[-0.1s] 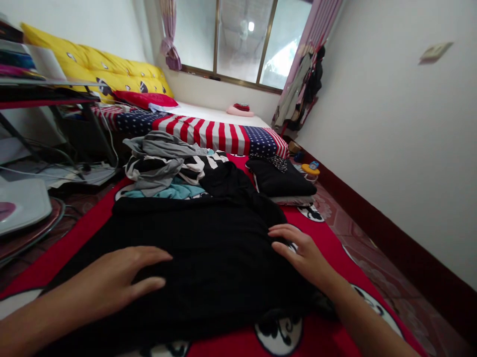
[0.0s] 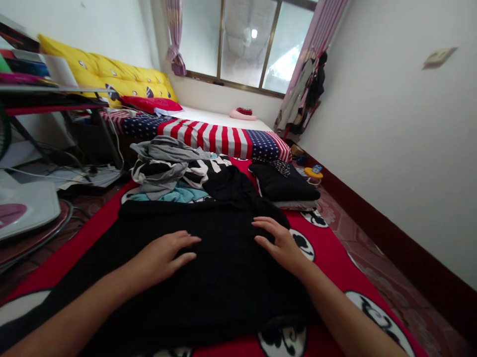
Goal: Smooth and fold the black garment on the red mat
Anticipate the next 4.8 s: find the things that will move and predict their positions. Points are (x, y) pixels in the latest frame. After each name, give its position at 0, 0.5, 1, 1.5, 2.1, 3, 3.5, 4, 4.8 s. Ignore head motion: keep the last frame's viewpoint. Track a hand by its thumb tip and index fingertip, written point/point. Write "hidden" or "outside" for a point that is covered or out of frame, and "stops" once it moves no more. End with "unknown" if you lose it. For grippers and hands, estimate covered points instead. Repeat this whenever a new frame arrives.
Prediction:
black garment: (209, 270) (214, 271) (201, 262) (200, 256) (202, 255) (197, 264) (187, 264) (201, 267) (194, 277)
left hand: (190, 257)/(199, 244) (207, 244)/(212, 224) (196, 234)/(193, 216) (180, 210)/(177, 194) unknown
right hand: (259, 236)/(254, 226) (282, 216)/(276, 213) (230, 219)/(228, 222) (231, 218)/(228, 217) (237, 184)/(241, 176) (256, 217)/(251, 204) (281, 200)/(284, 200) (255, 247)/(253, 233) (263, 247)/(252, 243)

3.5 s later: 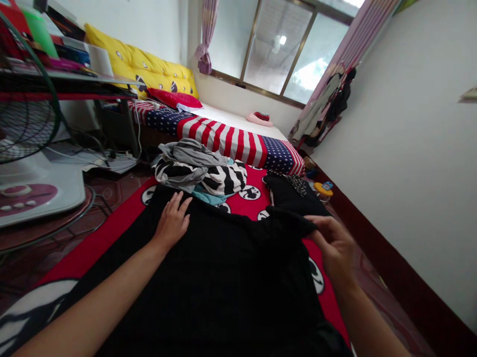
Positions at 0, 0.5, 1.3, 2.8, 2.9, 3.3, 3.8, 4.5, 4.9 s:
black garment: (209, 283) (213, 280) (205, 289) (198, 296) (197, 295) (196, 294) (196, 297) (194, 285) (191, 278)
left hand: (187, 213)/(191, 199) (190, 214)/(203, 199) (168, 237)/(173, 229) (131, 225)/(131, 218) (135, 230)/(133, 219) (125, 218)/(136, 204) unknown
right hand: (304, 230)/(306, 229) (267, 270)/(266, 253) (275, 270)/(263, 263) (259, 251)/(255, 253) (253, 256)/(252, 253) (258, 236)/(251, 235) (253, 258)/(245, 257) (297, 248)/(289, 243) (291, 235)/(286, 226)

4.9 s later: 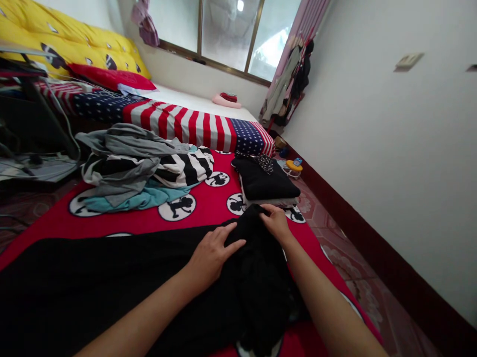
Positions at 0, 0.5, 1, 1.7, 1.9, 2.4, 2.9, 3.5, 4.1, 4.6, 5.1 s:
black garment: (149, 286) (156, 276) (151, 280) (181, 294) (184, 295) (178, 250) (179, 247) (170, 251) (174, 256) (173, 258) (165, 267)
left hand: (224, 252)/(246, 240) (232, 234)/(234, 242) (235, 252)/(242, 254) (123, 241)/(119, 236) (120, 249)/(113, 244) (128, 229)/(134, 223) (94, 248)/(84, 228) (82, 268)/(72, 259) (64, 286)/(75, 252) (89, 235)/(116, 221) (115, 233)/(129, 224)
right hand: (260, 213)/(255, 206) (269, 216)/(265, 211) (263, 222)/(267, 216) (251, 226)/(255, 212) (253, 226)/(259, 218) (238, 230)/(236, 221) (193, 246)/(192, 225) (190, 255)/(195, 247) (197, 251)/(193, 242) (204, 218)/(196, 215) (179, 230)/(177, 227)

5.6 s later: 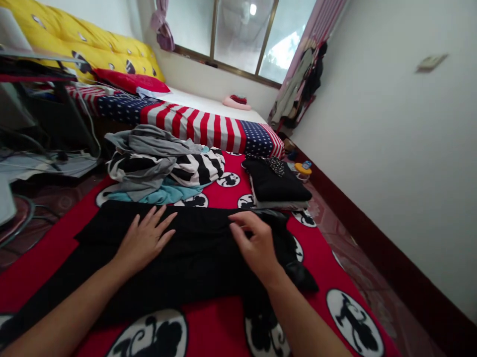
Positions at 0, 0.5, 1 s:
black garment: (198, 258) (193, 258) (183, 248)
left hand: (172, 231)/(176, 215) (229, 214)/(233, 207) (238, 227)/(247, 220)
right hand: (236, 226)/(232, 220) (276, 211)/(279, 214) (276, 215)/(282, 211)

